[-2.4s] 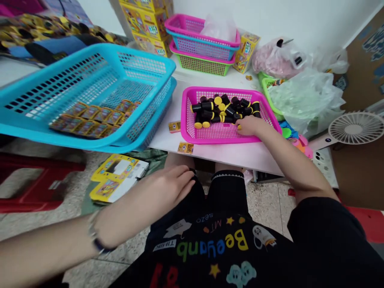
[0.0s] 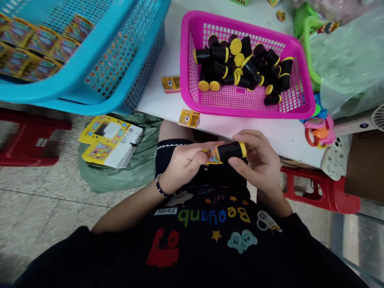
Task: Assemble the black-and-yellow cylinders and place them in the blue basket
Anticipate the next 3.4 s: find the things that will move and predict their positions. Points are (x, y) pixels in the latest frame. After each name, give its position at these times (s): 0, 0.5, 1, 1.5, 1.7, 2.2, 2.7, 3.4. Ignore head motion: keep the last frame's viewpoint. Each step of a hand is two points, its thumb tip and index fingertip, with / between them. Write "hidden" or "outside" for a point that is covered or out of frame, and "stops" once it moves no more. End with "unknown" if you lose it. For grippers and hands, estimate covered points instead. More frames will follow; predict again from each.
black cylinder with yellow cap: (232, 151) (223, 153) (223, 152) (227, 154) (228, 156) (232, 154) (225, 150) (219, 154)
yellow printed label sleeve: (212, 155) (209, 153) (213, 155) (219, 158) (222, 161) (227, 161) (218, 156) (220, 161)
left hand: (212, 156)/(224, 149) (223, 158)/(223, 145) (224, 164)/(218, 136) (228, 165)/(224, 141) (225, 168)/(231, 144) (221, 162)/(242, 151) (220, 158)/(231, 144) (227, 161)/(222, 122)
right hand: (228, 160)/(229, 140) (220, 161)/(218, 142) (224, 160)/(229, 153) (230, 161)/(239, 170) (233, 164)/(238, 159) (232, 163)/(231, 147) (228, 159)/(228, 144) (219, 163)/(219, 145)

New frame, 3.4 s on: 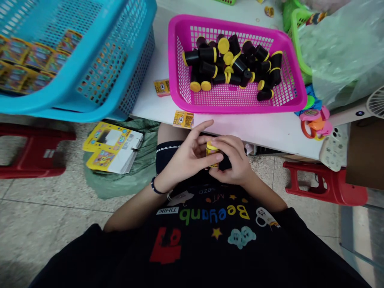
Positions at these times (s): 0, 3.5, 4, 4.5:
black cylinder with yellow cap: (213, 152) (214, 162) (209, 148) (205, 146)
yellow printed label sleeve: (212, 158) (210, 167) (204, 159) (198, 150)
left hand: (221, 158)/(214, 120) (232, 177)/(227, 133) (214, 148)/(218, 128) (220, 151)/(210, 117)
right hand: (214, 160)/(209, 142) (218, 172)/(215, 160) (213, 160)/(208, 140) (207, 157)/(204, 139)

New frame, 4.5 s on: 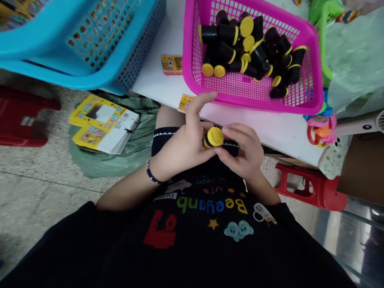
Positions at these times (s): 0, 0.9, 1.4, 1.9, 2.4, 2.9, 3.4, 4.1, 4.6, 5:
black cylinder with yellow cap: (214, 138) (218, 145) (215, 158) (211, 148) (221, 141) (216, 151) (214, 146) (239, 152) (243, 156) (242, 158)
yellow printed label sleeve: (206, 142) hidden hidden hidden (211, 147) (189, 127) (205, 134) (220, 144) (219, 153) (217, 152)
left hand: (228, 145)/(223, 107) (231, 156)/(226, 126) (237, 188)/(239, 145) (235, 172)/(235, 137) (235, 156)/(222, 117) (193, 101)/(195, 96) (208, 110)/(205, 117) (227, 163)/(225, 150) (229, 167)/(229, 159) (230, 171)/(226, 156)
right hand: (214, 150)/(214, 130) (205, 161)/(218, 146) unknown

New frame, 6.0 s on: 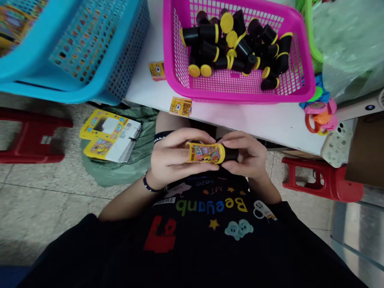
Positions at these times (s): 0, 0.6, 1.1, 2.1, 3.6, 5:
black cylinder with yellow cap: (227, 154) (225, 152) (223, 153) (218, 143) (235, 154) (203, 169)
yellow printed label sleeve: (204, 154) (202, 148) (203, 144) (213, 128) (236, 157) hidden
left hand: (218, 169)/(216, 157) (215, 170)/(190, 150) (216, 164)/(190, 139) (212, 145)/(205, 110) (239, 178)/(237, 149) (222, 190)/(222, 182)
right hand: (219, 167)/(222, 144) (217, 163)/(219, 144) (214, 166)/(217, 142) (214, 151)/(214, 134) unknown

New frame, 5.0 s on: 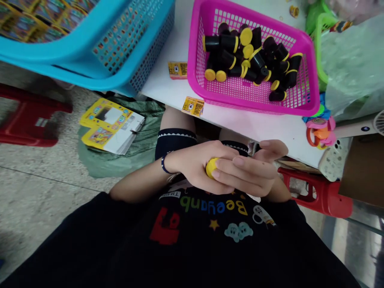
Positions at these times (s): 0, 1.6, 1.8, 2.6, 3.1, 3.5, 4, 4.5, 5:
black cylinder with yellow cap: (278, 96) (278, 96) (278, 96) (281, 101) (285, 109) (254, 123) (229, 133) (221, 137) (215, 130)
yellow printed label sleeve: (193, 106) (193, 106) (193, 106) (194, 104) (197, 134) (219, 144) (211, 141) (212, 141) (206, 134)
left hand: (229, 189)/(230, 182) outside unknown

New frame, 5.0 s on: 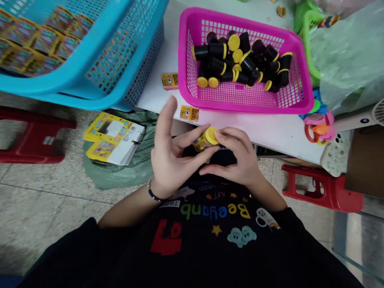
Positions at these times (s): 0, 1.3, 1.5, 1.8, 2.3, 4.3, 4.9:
black cylinder with yellow cap: (209, 138) (202, 153) (203, 155) (202, 155) (202, 159) hidden hidden
black cylinder with yellow cap: (272, 86) (272, 86) (272, 86) (272, 86) (272, 86) (267, 78) (268, 93)
left hand: (215, 149)/(177, 98) (219, 164)/(216, 119) (216, 163)/(210, 117) (218, 159)/(207, 118) (219, 166)/(212, 118) (186, 128)/(196, 121) (184, 125)/(190, 123)
right hand: (202, 165)/(210, 137) (200, 173)/(195, 157) (204, 171)/(196, 164) (202, 169)/(193, 165) (206, 174)/(195, 166) (265, 88)/(262, 84) (264, 100)/(273, 78)

